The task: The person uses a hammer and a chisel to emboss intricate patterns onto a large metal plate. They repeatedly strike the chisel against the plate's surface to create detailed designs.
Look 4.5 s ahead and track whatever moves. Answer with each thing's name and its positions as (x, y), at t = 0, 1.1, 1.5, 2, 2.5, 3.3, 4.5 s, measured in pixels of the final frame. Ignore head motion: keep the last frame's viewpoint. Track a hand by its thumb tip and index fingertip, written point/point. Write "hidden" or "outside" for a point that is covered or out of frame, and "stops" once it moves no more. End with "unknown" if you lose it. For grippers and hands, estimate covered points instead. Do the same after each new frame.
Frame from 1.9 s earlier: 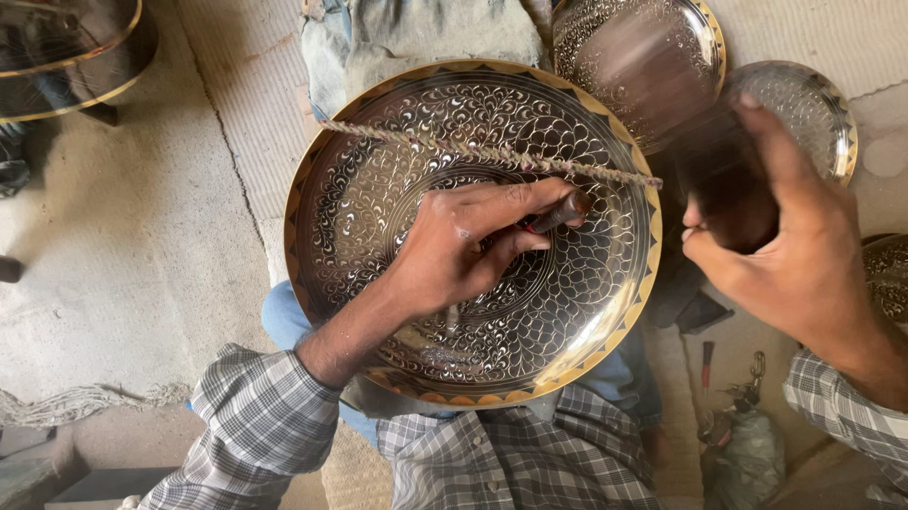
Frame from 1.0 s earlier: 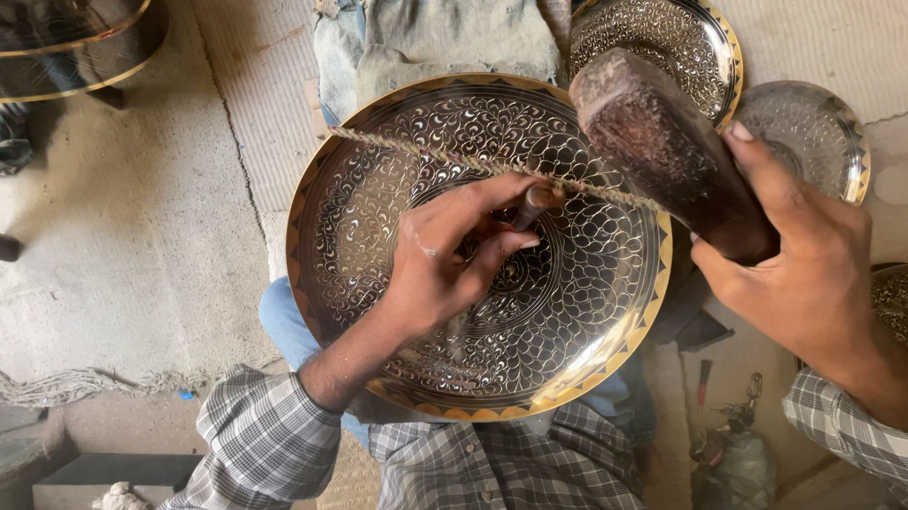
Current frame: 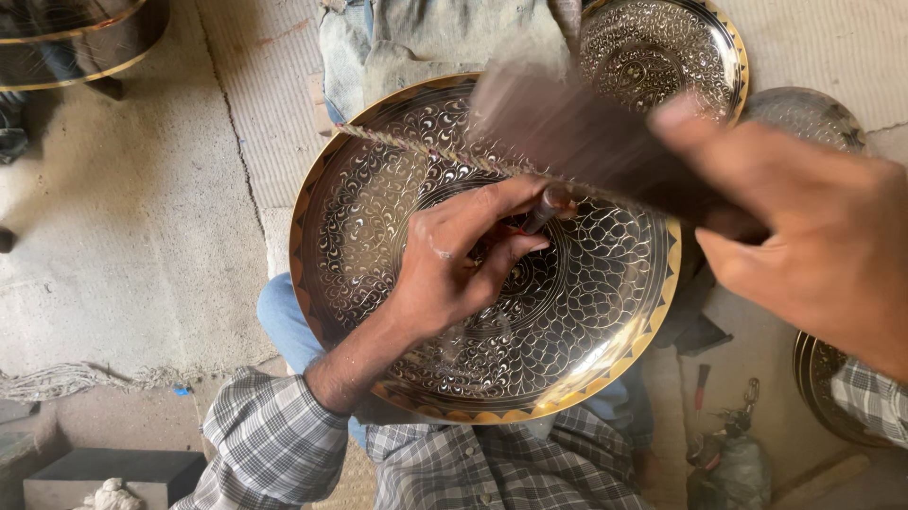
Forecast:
dark wooden mallet: (613, 152) (586, 143) (616, 103) (573, 167) (586, 149) (637, 84) (594, 111)
small metal chisel: (543, 211) (532, 206) (525, 203) (522, 216) (518, 208) (518, 199) (512, 196)
left hand: (529, 241)/(538, 194) (532, 238)/(526, 190) (528, 230)/(523, 175) (523, 231)/(521, 183) (525, 232)/(514, 171) (523, 228)/(512, 169) (519, 223)/(508, 179)
right hand: (700, 215)/(700, 88) (700, 197)/(682, 67) (689, 192)/(643, 78) (676, 199)/(629, 72) (707, 193)/(627, 92) (696, 175)/(642, 58) (694, 169)/(646, 46)

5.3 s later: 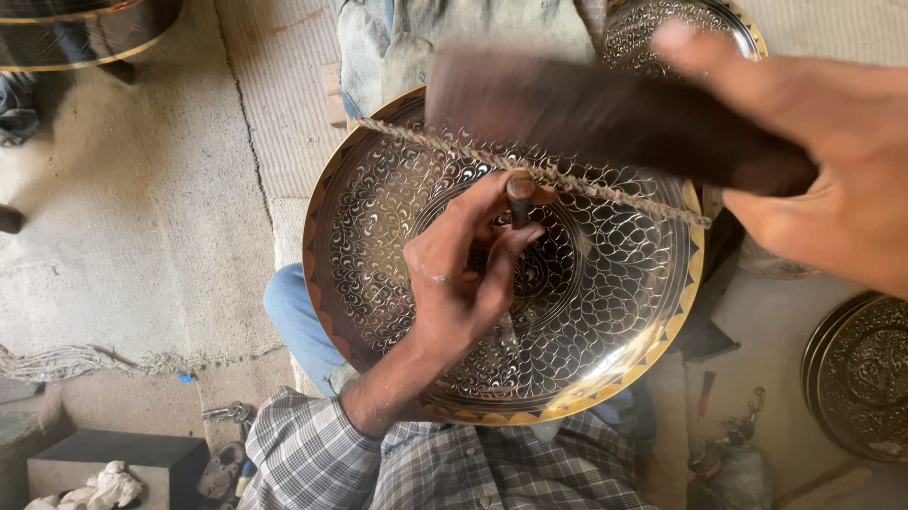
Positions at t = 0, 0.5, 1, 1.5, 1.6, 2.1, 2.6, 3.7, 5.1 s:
dark wooden mallet: (610, 122) (624, 86) (581, 140) (568, 157) (561, 104) (567, 172) (570, 101) (717, 223) (703, 131)
small metal chisel: (519, 203) (512, 204) (512, 205) (504, 216) (501, 213) (504, 225) (499, 221) (566, 238) (523, 216)
left hand: (522, 221)/(519, 178) (523, 223)/(512, 173) (523, 228)/(508, 185) (516, 231)/(494, 183) (516, 230)/(491, 181) (517, 232)/(493, 189) (514, 235)/(493, 197) (551, 262)/(567, 229) (534, 236)/(529, 193)
right hand: (751, 180)/(656, 77) (703, 169)/(647, 57) (687, 182)/(608, 69) (682, 185)/(595, 102) (671, 180)/(600, 77) (656, 184)/(609, 64) (687, 195)/(608, 94) (758, 286)/(784, 253) (734, 222)/(734, 118)

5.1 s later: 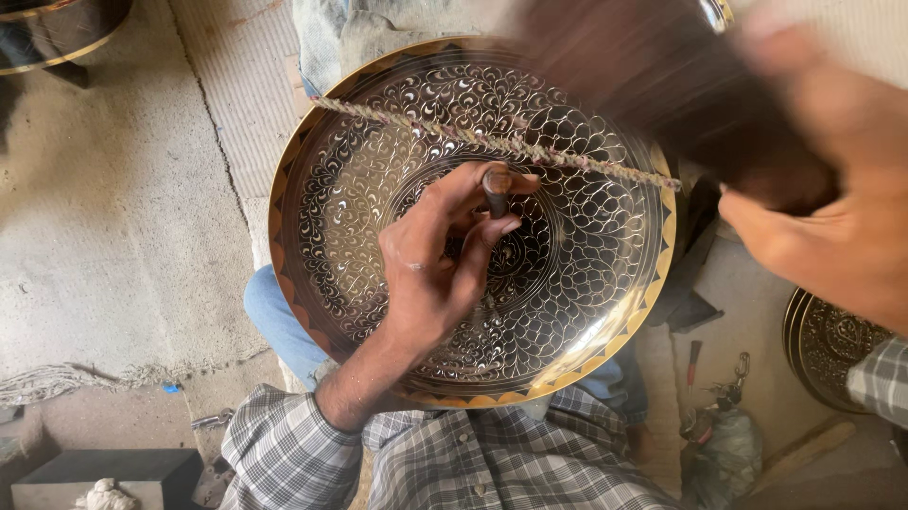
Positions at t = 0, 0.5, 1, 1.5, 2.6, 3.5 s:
dark wooden mallet: (674, 92) (585, 132) (846, 129) (755, 364) (809, 357) (885, 347)
small metal chisel: (497, 194) (493, 193) (482, 353) hidden (606, 238) (608, 263)
left hand: (510, 214)/(500, 169) (503, 215)/(489, 166) (493, 336)/(504, 334) outside (595, 275)/(625, 211) (582, 288)/(625, 237)
right hand: (712, 186)/(703, 75) (708, 148)/(637, 10) (731, 218)/(755, 225) (610, 324)/(657, 320) (666, 378)/(709, 350) (789, 322)/(827, 309)

